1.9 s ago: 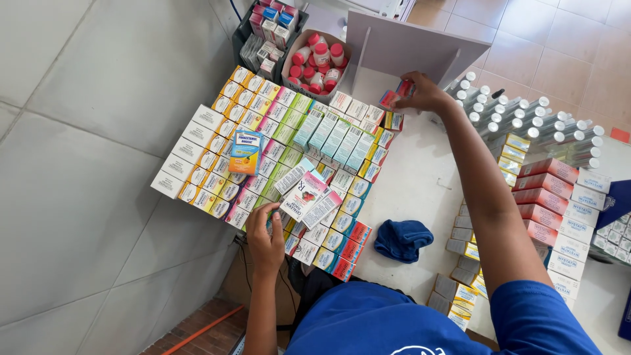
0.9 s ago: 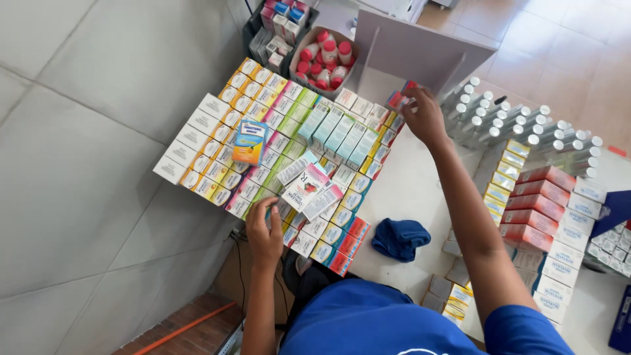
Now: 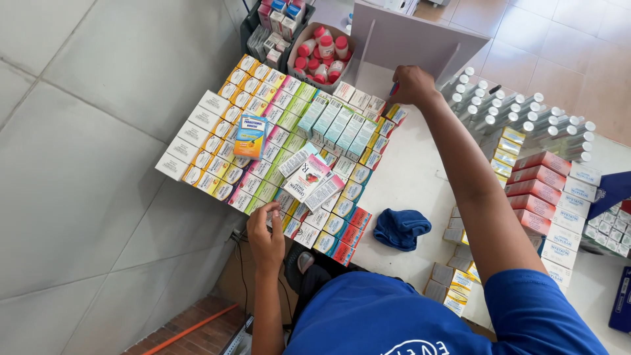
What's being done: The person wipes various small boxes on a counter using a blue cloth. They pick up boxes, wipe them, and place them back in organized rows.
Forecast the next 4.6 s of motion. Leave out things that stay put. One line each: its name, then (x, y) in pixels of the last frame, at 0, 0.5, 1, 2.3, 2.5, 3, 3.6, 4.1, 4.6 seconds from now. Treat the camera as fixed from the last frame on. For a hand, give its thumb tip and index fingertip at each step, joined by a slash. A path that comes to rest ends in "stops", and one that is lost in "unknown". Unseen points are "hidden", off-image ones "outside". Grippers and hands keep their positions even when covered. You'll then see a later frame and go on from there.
small red and blue topped box: (408, 81) (408, 81) (407, 77) (351, 74) stops
small red and blue topped box: (360, 218) (360, 218) (360, 218) (360, 218) (360, 218) (355, 219) (359, 223) (421, 187) (450, 114)
small red and blue topped box: (351, 236) (351, 236) (351, 236) (351, 236) (351, 236) (347, 237) (352, 239) (408, 206) (436, 133)
small red and blue topped box: (342, 253) (342, 253) (342, 253) (342, 253) (342, 253) (339, 255) (345, 257) (395, 226) (421, 152)
left hand: (277, 214)/(279, 205) (282, 205)/(288, 198) (280, 213)/(281, 205) (266, 218)/(270, 209) (265, 221)/(268, 214) (336, 263)/(329, 231) (336, 253)/(348, 234) (382, 235)/(379, 216) (324, 236)/(330, 228)
right hand: (394, 102)/(396, 81) (399, 102)/(398, 88) (400, 86)/(406, 70) (355, 65)/(358, 54) (367, 133)/(363, 132) (349, 265)/(362, 206) (346, 267)/(359, 218) (389, 237)/(427, 189) (414, 162)/(453, 115)

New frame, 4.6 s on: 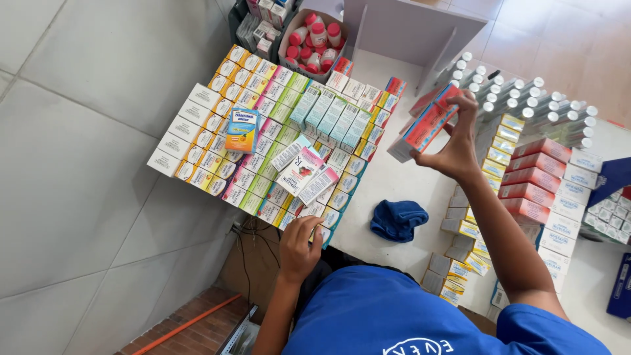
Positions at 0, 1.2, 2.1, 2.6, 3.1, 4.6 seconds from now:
small red and blue topped box: (446, 100) (420, 49) (372, 68) (371, 67) (336, 78) (336, 78)
small red and blue topped box: (431, 119) (398, 144) stops
small red and blue topped box: (416, 139) (395, 149) (395, 149) (395, 149) (395, 149) (373, 48)
left hand: (318, 226)/(324, 218) (296, 224)/(299, 215) (285, 232)/(288, 224) (283, 233)/(287, 225) (282, 233)/(286, 225) (260, 243)/(263, 236)
right hand: (409, 149)/(448, 100) (430, 63)/(419, 44) (374, 69)/(370, 69) (381, 67)/(372, 76) (377, 67)/(374, 55) (376, 58)/(379, 33)

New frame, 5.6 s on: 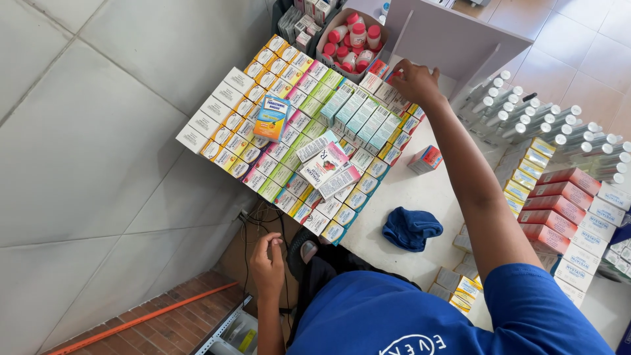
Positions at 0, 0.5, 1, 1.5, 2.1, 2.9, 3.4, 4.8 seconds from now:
small red and blue topped box: (428, 159) (428, 159) (428, 159) (428, 159) (428, 159) (449, 80) (445, 89) (445, 89)
left hand: (276, 243)/(279, 236) (274, 244)/(276, 237) (272, 246)/(274, 238) (271, 247)/(273, 240) (276, 239)/(279, 233) (276, 227)/(281, 221) (276, 226)/(280, 219) (285, 227)/(289, 221)
right hand: (395, 77)/(398, 70) (372, 67)/(383, 61) (367, 70)/(377, 66) (372, 77)/(379, 72) (437, 131)/(444, 118) (446, 95)/(454, 71) (471, 79)/(470, 68) (477, 48)/(469, 45)

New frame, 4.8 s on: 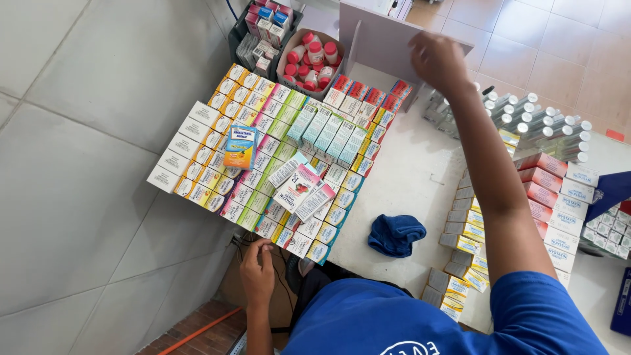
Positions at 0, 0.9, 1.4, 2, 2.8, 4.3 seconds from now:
blue cloth: (395, 235) (395, 235) (395, 235) (399, 234) (283, 311) (296, 294)
white and pink medicine box: (297, 187) (297, 187) (297, 187) (281, 221) (288, 246) (311, 291)
small red and blue topped box: (401, 90) (400, 87) (400, 91) (396, 105) stops
left hand: (266, 250)/(270, 242) (267, 248)/(270, 242) (279, 233)/(265, 217) (263, 218)/(271, 200) (263, 266)/(278, 244) (279, 275)/(295, 252)
right hand: (423, 49)/(415, 46) (402, 88)/(393, 81) (398, 91)/(393, 72) (376, 260)/(378, 230) (279, 332)/(287, 301) (283, 313)/(295, 286)

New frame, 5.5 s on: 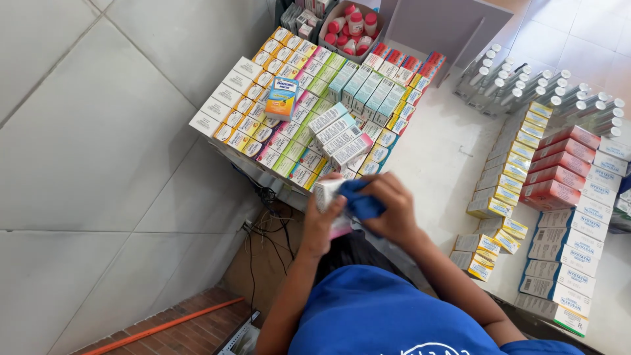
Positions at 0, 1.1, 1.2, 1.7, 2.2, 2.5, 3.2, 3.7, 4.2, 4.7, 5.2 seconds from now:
blue cloth: (361, 199) (366, 204) (360, 218) (355, 217) (365, 228) (388, 207) (412, 183) (412, 183) (412, 183) (412, 183) (404, 182)
white and pink medicine box: (333, 205) (335, 205) (325, 203) (328, 200) (333, 209) (361, 216) (362, 194) (373, 202) stops
left hand: (343, 197)/(337, 176) (348, 207)/(334, 186) (326, 204)/(316, 183) (326, 199)/(326, 187) (329, 195)/(331, 182) (360, 200)/(367, 185) (371, 200)/(361, 181) (359, 220)/(354, 198) (351, 214)/(355, 198) (345, 203)/(351, 187) (354, 165)/(361, 146)
right hand: (350, 210)/(359, 197) (359, 218)/(368, 202) (352, 229)/(363, 212) (346, 226)/(357, 220) (358, 232)/(366, 220) (382, 216)/(395, 206) (389, 207)/(393, 177) (380, 205)/(372, 192) (362, 219)/(373, 197) (370, 224)/(385, 190) (391, 194)/(402, 175)

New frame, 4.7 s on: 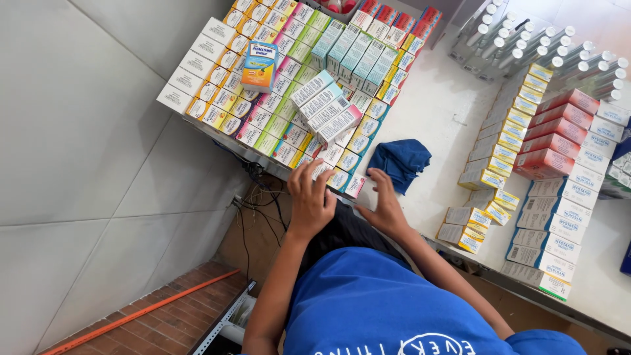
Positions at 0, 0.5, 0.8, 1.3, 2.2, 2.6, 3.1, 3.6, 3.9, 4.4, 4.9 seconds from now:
blue cloth: (399, 163) (391, 161) (416, 163) (343, 199) (332, 200) (312, 206) (320, 203) (338, 203) (336, 187) (313, 209) (317, 214)
white and pink medicine box: (339, 123) (342, 131) (340, 149) (324, 167) (311, 173) (297, 174) (296, 180) (305, 178) (316, 183) (313, 168) (305, 177)
left hand: (330, 186)/(335, 170) (338, 146)/(344, 125) (344, 162)/(334, 134) (317, 173)/(317, 149) (305, 183)/(324, 179) (300, 194)/(294, 172) (291, 187)/(307, 174) (310, 176)/(294, 158) (318, 187)/(310, 161) (305, 184)/(314, 170) (295, 183)/(297, 165)
right hand: (357, 206)/(371, 171) (379, 173)/(389, 153) (408, 162)/(419, 148) (344, 207)/(338, 193) (345, 202)/(327, 190) (333, 212)/(308, 204) (331, 204)/(319, 190) (339, 199)/(340, 187) (334, 189)/(334, 174) (317, 215)/(317, 195) (320, 217)/(317, 204)

